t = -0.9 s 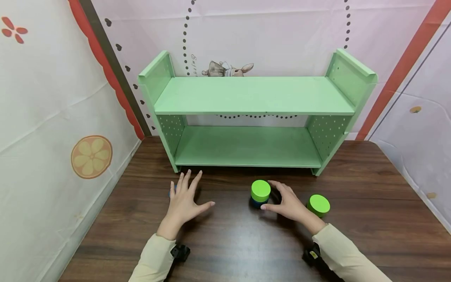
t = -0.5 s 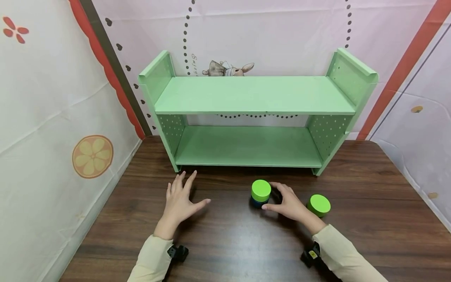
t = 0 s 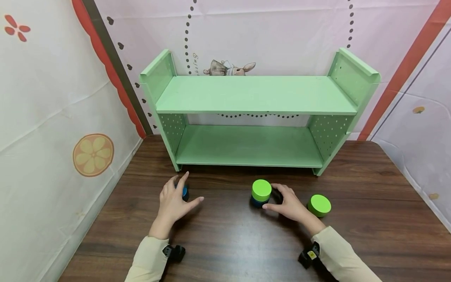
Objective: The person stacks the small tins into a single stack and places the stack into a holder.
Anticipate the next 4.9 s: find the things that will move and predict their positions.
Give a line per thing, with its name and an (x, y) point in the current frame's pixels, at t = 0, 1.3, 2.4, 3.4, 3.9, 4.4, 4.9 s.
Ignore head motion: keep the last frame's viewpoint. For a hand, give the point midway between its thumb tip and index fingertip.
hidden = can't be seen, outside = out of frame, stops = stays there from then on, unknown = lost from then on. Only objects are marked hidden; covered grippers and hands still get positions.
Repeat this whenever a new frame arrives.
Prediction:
left hand: (192, 185) (178, 190) (174, 196) (176, 196) (177, 195) (180, 195) (184, 195)

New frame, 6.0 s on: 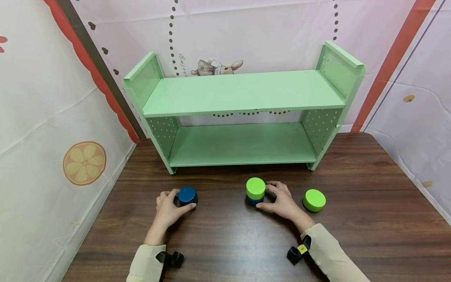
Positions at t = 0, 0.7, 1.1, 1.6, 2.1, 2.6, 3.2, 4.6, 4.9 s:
blue round tin: (187, 197) (194, 197) (196, 196) (198, 196) (201, 197) (204, 196) (208, 194) (215, 191) (217, 191)
left hand: (185, 199) (191, 199) (193, 200) (194, 200) (198, 199) (200, 198) (204, 196) (212, 194) (214, 193)

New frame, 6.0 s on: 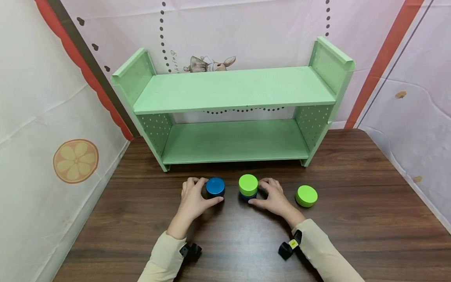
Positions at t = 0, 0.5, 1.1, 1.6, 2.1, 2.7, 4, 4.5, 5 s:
blue round tin: (216, 188) (218, 187) (221, 186) (223, 183) (226, 180) (231, 175) (248, 176) stops
left hand: (212, 190) (216, 190) (219, 189) (221, 186) (223, 182) (229, 177) (245, 179) stops

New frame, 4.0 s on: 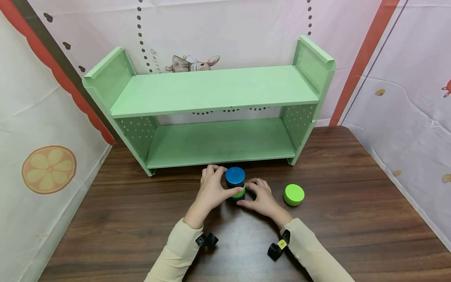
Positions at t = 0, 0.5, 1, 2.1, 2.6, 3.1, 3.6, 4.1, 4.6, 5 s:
left hand: (232, 181) (234, 182) (232, 182) (228, 188) (227, 193) (227, 194) (229, 195) stops
right hand: (237, 196) (237, 196) (237, 196) (243, 195) (255, 198) (269, 197) (280, 194) (287, 195) (291, 195) (292, 197)

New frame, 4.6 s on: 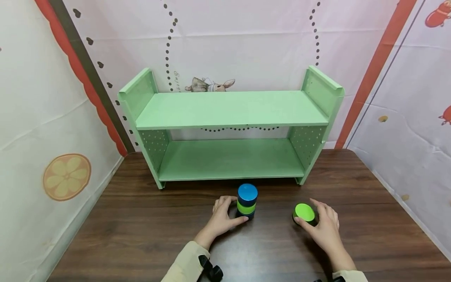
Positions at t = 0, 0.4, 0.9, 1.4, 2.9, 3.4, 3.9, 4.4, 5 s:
lime green round tin: (304, 215) (304, 215) (304, 215) (304, 215) (301, 211) (297, 209) (291, 202) (288, 199) (284, 196)
right hand: (301, 210) (302, 213) (301, 216) (300, 218) (298, 215) (295, 213) (290, 206) (286, 202) (283, 199)

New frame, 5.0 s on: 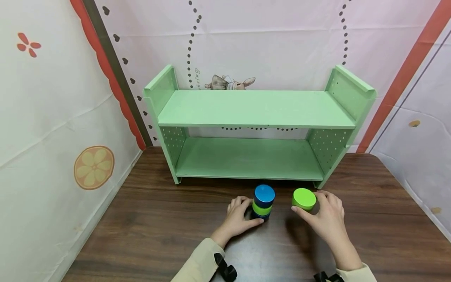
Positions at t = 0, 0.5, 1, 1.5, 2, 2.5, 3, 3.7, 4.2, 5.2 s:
lime green round tin: (304, 200) (299, 198) (291, 194) (287, 191) (284, 187) (273, 186) (266, 186) stops
right hand: (301, 203) (297, 202) (288, 198) (284, 195) (281, 191) (270, 188) (263, 189) (262, 193) stops

